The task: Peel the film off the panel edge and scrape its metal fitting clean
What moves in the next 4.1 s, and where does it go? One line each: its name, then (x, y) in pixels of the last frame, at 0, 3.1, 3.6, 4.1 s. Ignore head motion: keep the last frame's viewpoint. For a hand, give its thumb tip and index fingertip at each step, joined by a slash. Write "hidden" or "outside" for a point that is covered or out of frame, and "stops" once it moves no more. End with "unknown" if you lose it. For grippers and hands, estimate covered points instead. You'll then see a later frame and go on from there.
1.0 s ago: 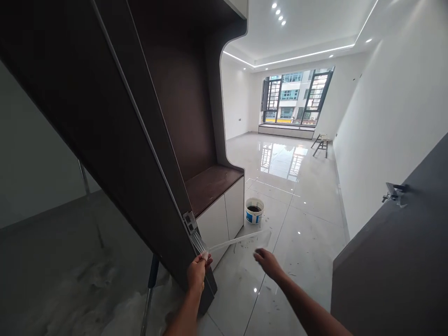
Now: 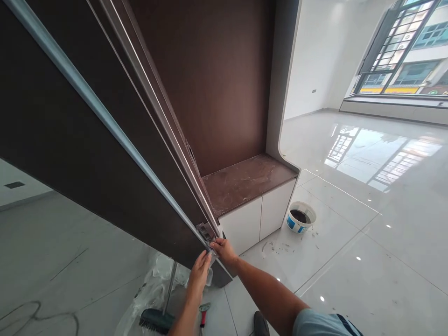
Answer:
red-handled metal scraper: (203, 322) (216, 281) (235, 263) (243, 261)
strip of clear protective film: (212, 256) (249, 257) (241, 279) (241, 279)
left hand: (210, 254)/(208, 252) (190, 331)/(198, 334) (232, 292)/(229, 304) (244, 271)/(242, 286)
right hand: (209, 244)/(216, 249) (288, 252)/(289, 257) (295, 256)/(298, 256) (235, 243)/(237, 229)

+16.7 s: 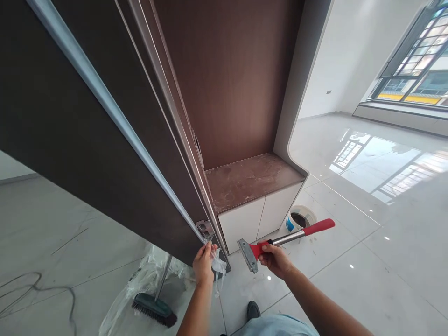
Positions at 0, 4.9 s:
red-handled metal scraper: (287, 239) (288, 265)
right hand: (262, 248)/(259, 245) (239, 260)/(235, 252)

